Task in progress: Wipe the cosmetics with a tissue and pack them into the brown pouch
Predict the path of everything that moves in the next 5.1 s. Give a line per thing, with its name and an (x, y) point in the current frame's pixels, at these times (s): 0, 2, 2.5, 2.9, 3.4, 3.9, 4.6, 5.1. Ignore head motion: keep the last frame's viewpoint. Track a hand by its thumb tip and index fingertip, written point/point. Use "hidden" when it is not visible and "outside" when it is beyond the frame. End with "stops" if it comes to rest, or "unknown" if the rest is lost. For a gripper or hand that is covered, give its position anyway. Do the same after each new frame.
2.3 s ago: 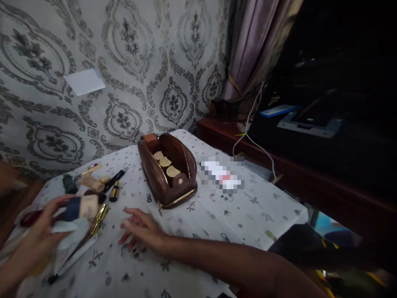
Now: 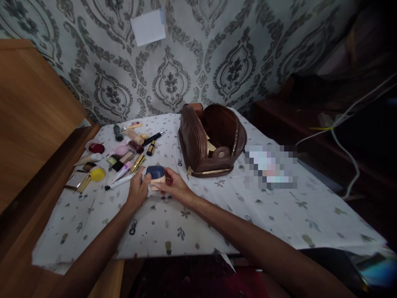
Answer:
cream jar with blue lid: (156, 175) (164, 176) (154, 180) (154, 182) (161, 178) hidden (203, 110) (203, 110)
white tissue: (151, 190) (154, 196) (149, 195) (152, 198) (154, 202) (155, 195) (156, 198) (157, 198)
left hand: (149, 172)/(150, 176) (151, 175)/(153, 164) (144, 166)/(154, 168) unknown
right hand: (154, 184)/(157, 174) (155, 187)/(161, 165) (154, 191)/(152, 171) (157, 191)/(150, 176) (155, 186)/(158, 171) (207, 116)/(218, 94) (196, 121)/(199, 114) (196, 122)/(201, 111)

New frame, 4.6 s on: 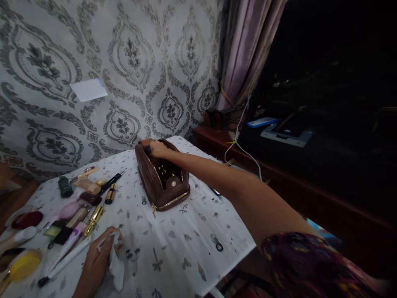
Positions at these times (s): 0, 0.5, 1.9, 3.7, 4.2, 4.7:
left hand: (116, 232)/(119, 245) (117, 232)/(120, 242) (120, 233)/(122, 242) (122, 236)/(125, 244) stops

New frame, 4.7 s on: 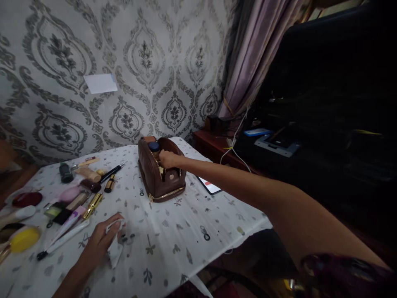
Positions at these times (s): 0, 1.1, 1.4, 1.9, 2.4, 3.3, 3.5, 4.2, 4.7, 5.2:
white tissue: (115, 245) (113, 242) (111, 242) (109, 234) (113, 247) (101, 228) (77, 217) (57, 196) (47, 185) (40, 178)
round pink jar with clear lid: hidden hidden outside outside outside outside (0, 200) (24, 189) (34, 184) (37, 171)
left hand: (122, 220)/(122, 232) (120, 219)/(122, 229) (118, 219)/(122, 229) (120, 221)/(120, 232) (120, 217)/(123, 224) (100, 209)/(103, 212) (74, 203)/(78, 201) unknown

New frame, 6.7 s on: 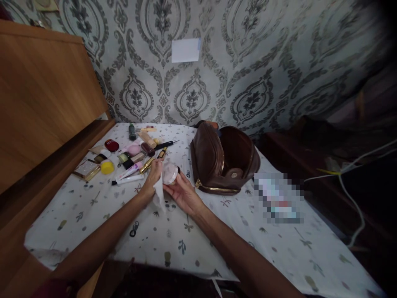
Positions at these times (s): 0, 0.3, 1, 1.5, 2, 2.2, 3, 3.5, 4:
white tissue: (159, 192) (168, 194) (163, 187) (168, 192) (175, 193) (171, 190) (169, 191) (168, 193) (163, 192)
round pink jar with clear lid: (170, 173) (174, 170) (172, 182) (178, 171) (176, 172) (174, 171) (176, 176) (175, 177) (175, 183)
left hand: (160, 162)/(165, 161) (170, 170)/(169, 161) (170, 173)/(177, 168) (170, 182)/(172, 161) (175, 182)/(173, 162) (171, 175)/(173, 164) (178, 186)/(173, 166) (176, 189)/(168, 170) (166, 168)/(170, 170)
right hand: (176, 175)/(172, 168) (178, 174)/(178, 165) (162, 193)/(166, 171) (177, 176)/(176, 170) (181, 171)/(177, 164) (173, 178)/(174, 166) (180, 171)/(174, 172) (181, 168)/(169, 173) (173, 189)/(170, 177)

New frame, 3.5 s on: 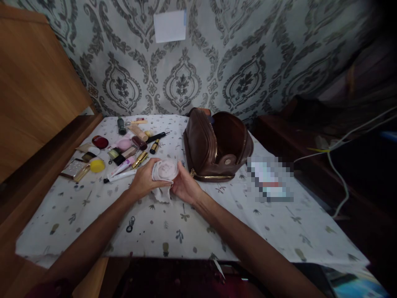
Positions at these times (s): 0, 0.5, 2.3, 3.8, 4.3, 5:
white tissue: (162, 186) (157, 186) (148, 195) (159, 173) (158, 175) (158, 178)
round pink jar with clear lid: (166, 170) (167, 176) (158, 177) (168, 164) (189, 147) (226, 114)
left hand: (170, 181)/(161, 163) (157, 161)/(162, 163) (154, 160)/(158, 167) (158, 176)/(161, 157) (159, 174)/(164, 162) (154, 179)/(164, 172)
right hand: (174, 159)/(162, 166) (166, 182)/(163, 170) (162, 176)/(158, 173) (171, 164)/(164, 170) (190, 155)/(193, 149) (222, 127)/(221, 118)

